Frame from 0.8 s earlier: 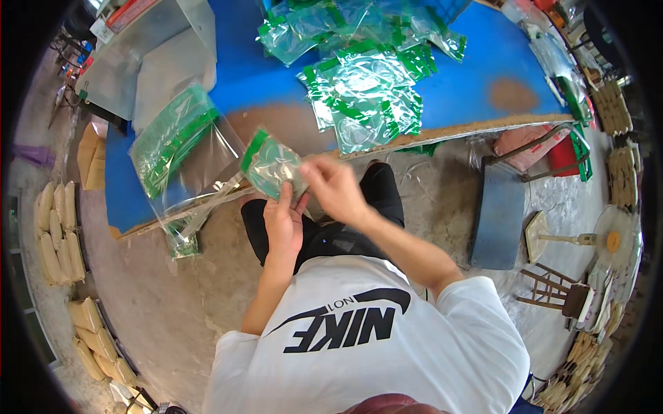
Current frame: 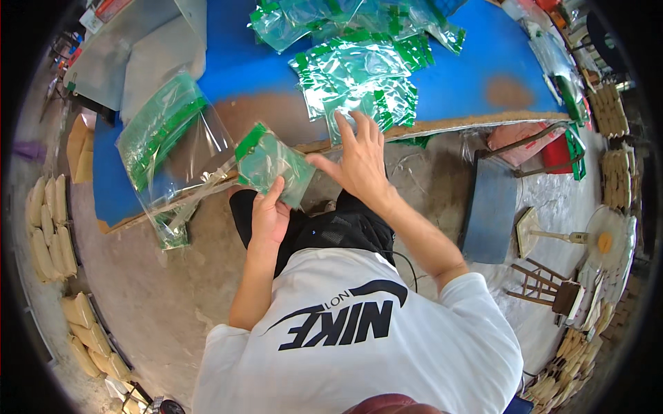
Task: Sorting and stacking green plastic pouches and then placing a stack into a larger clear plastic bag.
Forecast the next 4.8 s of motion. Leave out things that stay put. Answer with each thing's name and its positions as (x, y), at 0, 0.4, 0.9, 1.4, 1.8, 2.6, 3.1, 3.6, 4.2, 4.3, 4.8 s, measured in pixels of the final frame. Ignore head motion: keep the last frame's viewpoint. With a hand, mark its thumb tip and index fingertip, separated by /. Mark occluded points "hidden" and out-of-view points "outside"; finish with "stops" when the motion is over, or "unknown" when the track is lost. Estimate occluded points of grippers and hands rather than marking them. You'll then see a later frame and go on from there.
stack of green plastic pouches: (273, 166) (279, 175) (260, 179) (278, 170) (287, 159) (279, 170) (287, 162) (250, 180) (267, 174) stops
clear pouch with green header: (349, 118) (286, 156) hidden hidden hidden hidden hidden hidden hidden hidden hidden
clear pouch with green header: hidden (331, 99) (311, 122) hidden hidden hidden hidden hidden hidden hidden hidden
clear pouch with green header: hidden (382, 103) (382, 103) (371, 113) hidden hidden hidden hidden hidden hidden hidden
clear pouch with green header: hidden hidden hidden hidden hidden hidden hidden (378, 106) (347, 108) (354, 112) hidden
left hand: (278, 178)/(281, 167) (269, 180)/(279, 172) (259, 195)/(263, 182) (281, 188)/(280, 172) (296, 179)/(293, 161) (287, 189)/(286, 173) (293, 183)/(293, 167) (259, 202)/(260, 179) (270, 196)/(272, 179) (274, 190)/(276, 174) (273, 186)/(272, 171)
right hand: (322, 151)/(339, 120) (327, 178)/(297, 175) (331, 148)/(323, 136) (366, 146)/(370, 118) (329, 151)/(319, 129) (325, 170)/(317, 151) (336, 128)/(336, 105) (316, 171)/(308, 160) (336, 150)/(334, 124) (360, 142)/(342, 132) (305, 144)/(294, 123)

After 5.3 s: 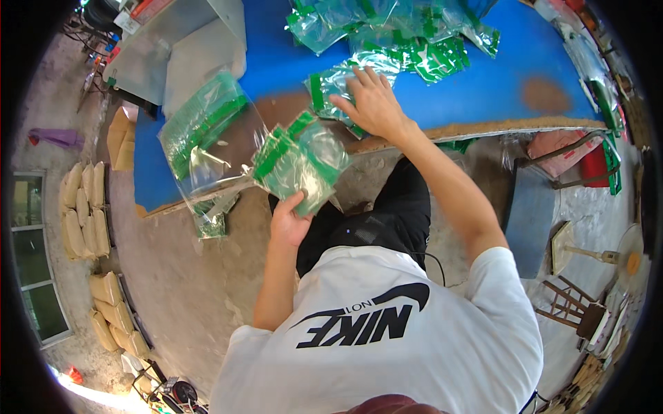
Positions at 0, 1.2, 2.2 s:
stack of green plastic pouches: (298, 166) (279, 182) (295, 174)
left hand: (300, 193)/(299, 175) (284, 210)/(281, 191) (291, 201)/(295, 186)
right hand: (337, 99)/(342, 78) (322, 139)/(319, 118) (372, 137)/(366, 117)

